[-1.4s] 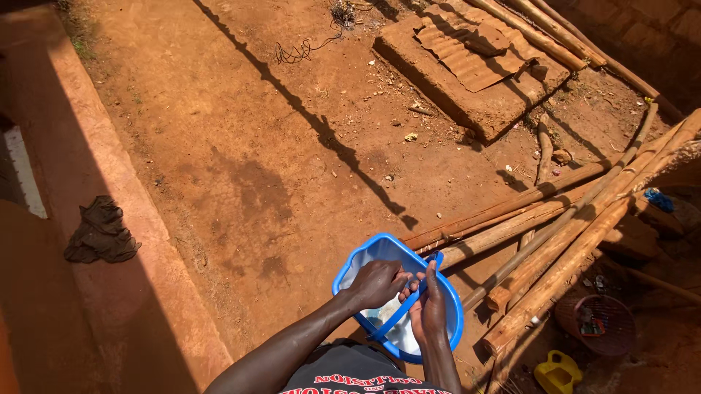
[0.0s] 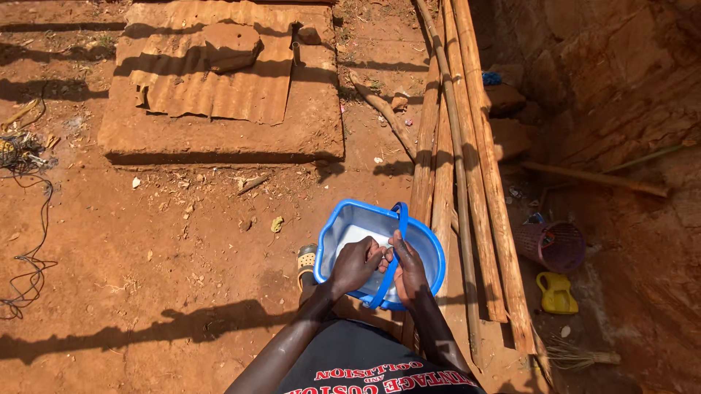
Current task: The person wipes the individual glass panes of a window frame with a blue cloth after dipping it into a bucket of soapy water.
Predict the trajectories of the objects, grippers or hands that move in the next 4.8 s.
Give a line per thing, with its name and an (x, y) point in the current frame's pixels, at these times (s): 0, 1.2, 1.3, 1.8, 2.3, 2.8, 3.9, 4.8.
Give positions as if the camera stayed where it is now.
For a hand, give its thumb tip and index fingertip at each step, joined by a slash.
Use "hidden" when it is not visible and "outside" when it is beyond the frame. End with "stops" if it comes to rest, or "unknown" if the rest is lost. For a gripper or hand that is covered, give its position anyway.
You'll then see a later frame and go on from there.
blue plastic bucket: (379, 255) (467, 126) (475, 130) (503, 162) (466, 208) (401, 267) (364, 293) (364, 293)
blue cloth: hidden hidden hidden hidden (330, 264) (330, 264) (330, 264) (353, 289)
left hand: (385, 250)/(376, 259) (467, 123)/(454, 127) (475, 127)/(464, 131) (489, 156)/(480, 155) (449, 179)/(453, 182) (394, 234)/(394, 234) (354, 271)/(359, 272) (357, 274)/(354, 272)
right hand: (399, 236)/(388, 242) (489, 107)/(472, 116) (496, 113)/(479, 123) (517, 150)/(499, 156) (469, 202)/(456, 207) (401, 259)/(392, 258) (357, 283)/(356, 301) (351, 294)/(347, 304)

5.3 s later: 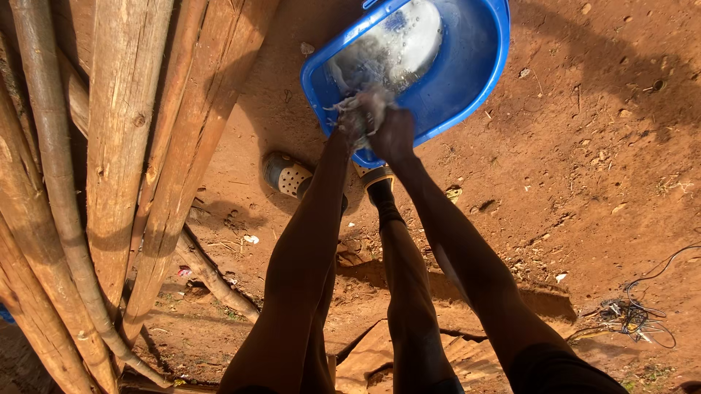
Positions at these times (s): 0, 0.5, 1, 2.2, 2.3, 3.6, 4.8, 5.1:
blue cloth: (367, 113) (371, 99) (379, 96) (372, 108) (368, 101) (104, 326) hidden hidden
left hand: (367, 92)/(370, 97) (359, 94)/(364, 92) (372, 77)/(372, 77) (368, 94)/(361, 97) (368, 91)/(358, 93) (132, 325)/(137, 290) unknown
right hand: (356, 118)/(371, 112) (376, 77)/(376, 79) (386, 74)/(382, 68) (378, 74)/(365, 80) (368, 87)/(360, 86) (46, 369)/(46, 346) unknown

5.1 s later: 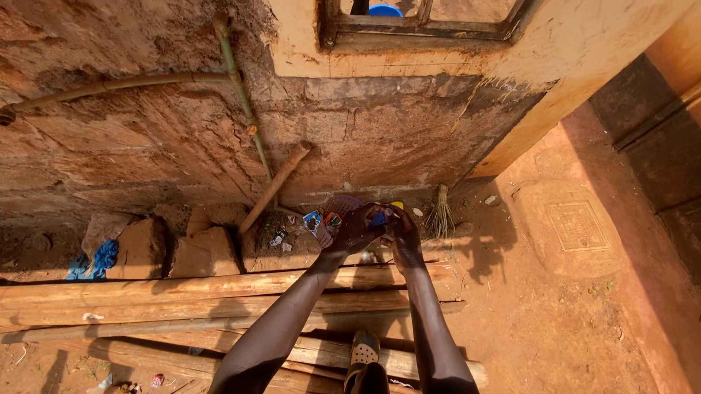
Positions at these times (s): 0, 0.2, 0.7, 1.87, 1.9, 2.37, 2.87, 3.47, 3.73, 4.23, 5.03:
blue cloth: (379, 220) (412, 171) (421, 152) (428, 88) (428, 87) (440, 11) outside outside outside outside outside
left hand: (387, 227)/(381, 210) (410, 174)/(408, 158) (368, 111)/(359, 91) outside outside outside outside outside outside outside outside
right hand: (387, 215)/(385, 207) (427, 163)/(417, 163) (436, 145)/(426, 142) (438, 77)/(436, 76) (437, 78)/(435, 77) outside/(448, 2) outside outside outside outside outside

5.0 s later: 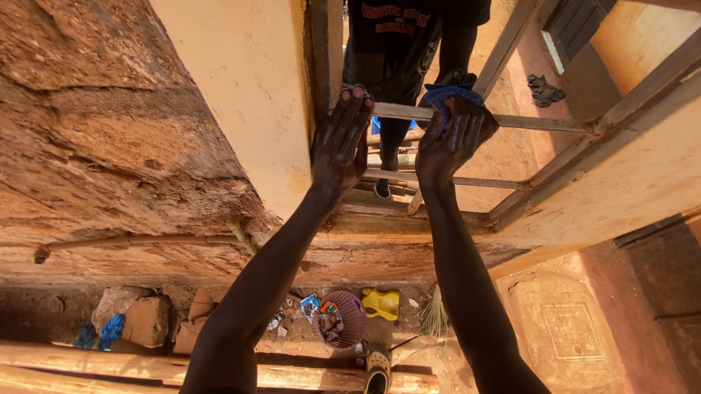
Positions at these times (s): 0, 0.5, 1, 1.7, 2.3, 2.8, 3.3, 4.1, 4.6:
blue cloth: (451, 100) (362, 75) (360, 34) (352, 78) (408, 4) (361, 8) (367, 31) (458, 85) (483, 46)
left hand: (361, 127)/(368, 103) (370, 130)/(365, 104) (364, 129)/(366, 104) (372, 136)/(369, 110) (368, 130)/(367, 111) (370, 134)/(366, 116) (374, 137)/(368, 115) stops
right hand: (440, 109)/(457, 102) (362, 87)/(356, 85) (352, 48)/(346, 41) (356, 85)/(346, 70) (411, 43)/(402, 17) (366, 40)/(353, 23) (378, 32)/(369, 24) (455, 82)/(457, 73) (483, 54)/(494, 32)

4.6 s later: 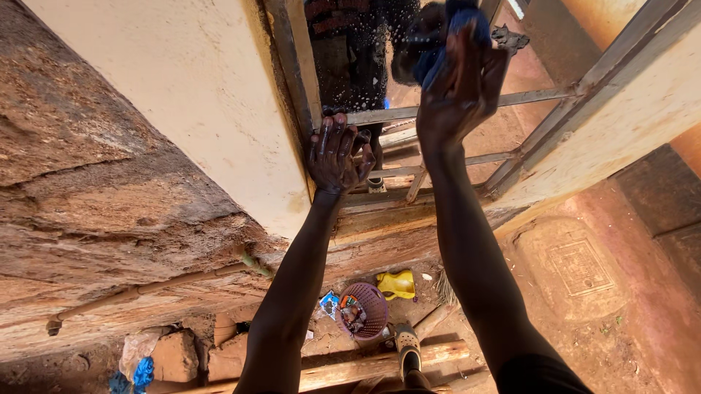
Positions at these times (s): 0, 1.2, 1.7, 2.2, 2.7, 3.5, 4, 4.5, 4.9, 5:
blue cloth: (458, 42) (351, 63) (324, 8) (453, 33) (466, 113) (515, 39) (604, 4) outside (615, 51) (638, 25)
left hand: (364, 145)/(353, 126) (366, 149)/(349, 125) (369, 154)/(347, 129) (364, 148)/(351, 127) (364, 146)/(350, 125) (453, 107)/(456, 85) (466, 89)/(462, 68) (469, 88)/(468, 60) stops
right hand: (459, 50)/(467, 26) (347, 80)/(338, 66) (332, 44)/(318, 11) (440, 93)/(433, 49) (484, 102)/(484, 97) (509, 56)/(503, 39) (593, 25)/(596, 8) (556, 16)/outside (613, 54)/(622, 36) (624, 40)/(636, 23)

